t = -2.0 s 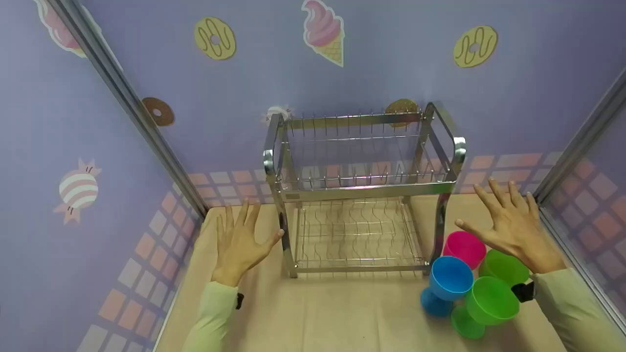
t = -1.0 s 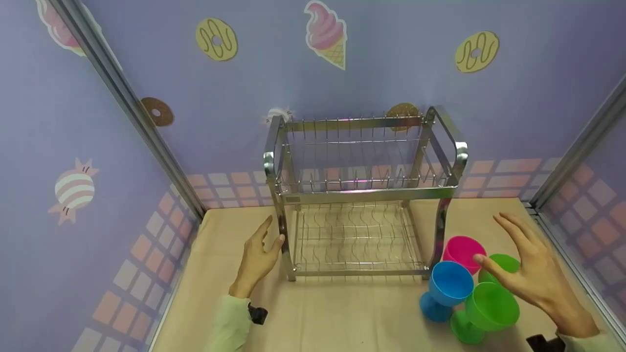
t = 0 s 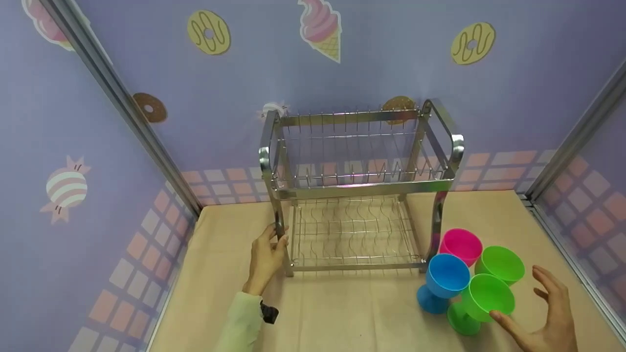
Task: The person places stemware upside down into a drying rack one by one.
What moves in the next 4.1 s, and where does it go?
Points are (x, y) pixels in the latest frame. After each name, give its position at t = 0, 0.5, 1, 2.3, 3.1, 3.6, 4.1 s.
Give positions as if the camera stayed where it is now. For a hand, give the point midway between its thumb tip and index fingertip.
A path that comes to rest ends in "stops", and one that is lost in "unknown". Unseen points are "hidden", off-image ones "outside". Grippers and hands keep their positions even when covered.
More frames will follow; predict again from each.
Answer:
green plastic goblet: (483, 303) (483, 303) (483, 303) (506, 299) (483, 267) (451, 250) (428, 243)
left hand: (283, 227) (283, 227) (283, 227) (274, 223) (290, 221) (308, 228) (324, 231)
right hand: (508, 287) (493, 299) (478, 297) (494, 293) (477, 265) (448, 250) (424, 243)

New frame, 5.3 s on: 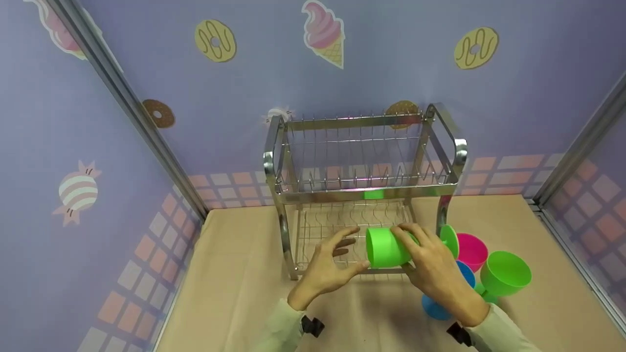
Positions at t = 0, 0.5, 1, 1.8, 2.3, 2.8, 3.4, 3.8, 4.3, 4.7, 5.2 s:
green plastic goblet: (398, 246) (391, 249) (391, 250) (373, 243) (379, 243) (383, 241) (388, 240) (392, 240) (396, 243) (403, 231) (416, 208)
left hand: (361, 241) (364, 243) (363, 244) (343, 239) (346, 238) (352, 238) (355, 237) (339, 234) (289, 223) (279, 225) (282, 225)
right hand: (392, 244) (384, 246) (384, 246) (385, 265) (378, 252) (384, 236) (387, 233) (391, 233) (395, 235) (401, 224) (410, 205)

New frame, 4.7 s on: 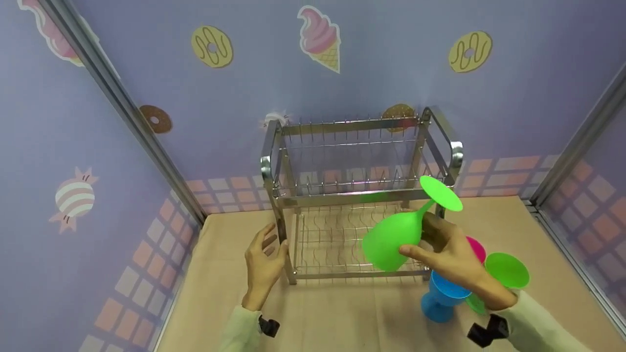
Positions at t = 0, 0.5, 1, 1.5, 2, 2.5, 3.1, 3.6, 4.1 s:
green plastic goblet: (401, 234) (413, 210) (421, 178) (424, 151) (422, 131) (415, 125) (413, 131) stops
right hand: (398, 227) (407, 208) (414, 178) (417, 148) (412, 128) (407, 122) (405, 128) (407, 127) (414, 123)

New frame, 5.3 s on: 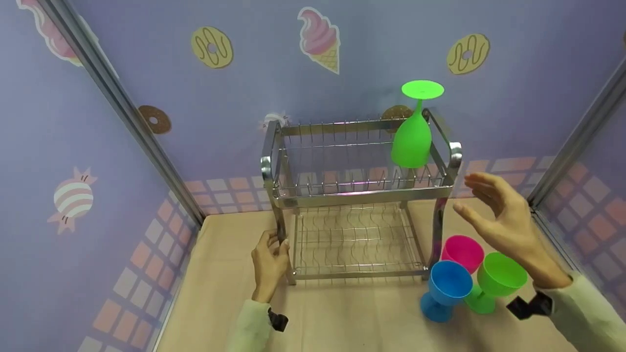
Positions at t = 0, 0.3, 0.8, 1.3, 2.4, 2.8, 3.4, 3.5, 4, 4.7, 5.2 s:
blue plastic goblet: (446, 289) (446, 289) (446, 289) (446, 289) (446, 289) (447, 288) (446, 289) (445, 290) (438, 285) (420, 272) (410, 258)
left hand: (282, 233) (282, 233) (282, 233) (282, 233) (282, 233) (282, 233) (282, 233) (281, 233) (277, 233) (312, 241) (334, 247)
right hand: (457, 189) (459, 219) (467, 247) (465, 268) (449, 284) (443, 287) (441, 287) (440, 287) (434, 282) (417, 269) (405, 258)

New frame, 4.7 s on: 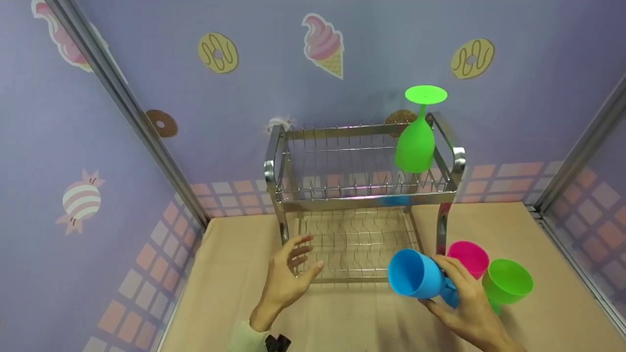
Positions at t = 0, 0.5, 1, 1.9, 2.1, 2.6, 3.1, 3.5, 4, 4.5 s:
blue plastic goblet: (422, 278) (412, 264) (401, 262) (389, 265) (390, 265) (380, 263) (379, 259) (388, 258) (392, 258) (395, 257)
left hand: (314, 245) (336, 252) (354, 253) (365, 258) (364, 258) (353, 258) (351, 254) (359, 254) stops
right hand: (419, 275) (408, 263) (394, 262) (383, 263) (384, 264) (391, 270) (390, 275) (393, 257) (394, 252) (396, 250)

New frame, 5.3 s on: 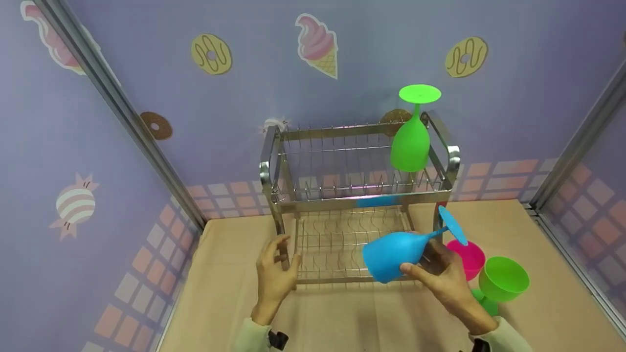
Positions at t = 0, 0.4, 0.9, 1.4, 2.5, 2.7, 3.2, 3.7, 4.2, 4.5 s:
blue plastic goblet: (404, 251) (405, 241) (401, 214) (385, 191) (372, 130) (372, 130) (370, 135) (370, 140) stops
left hand: (293, 241) (279, 241) stops
right hand: (404, 245) (404, 231) (397, 206) (383, 187) (370, 123) (369, 123) (366, 129) stops

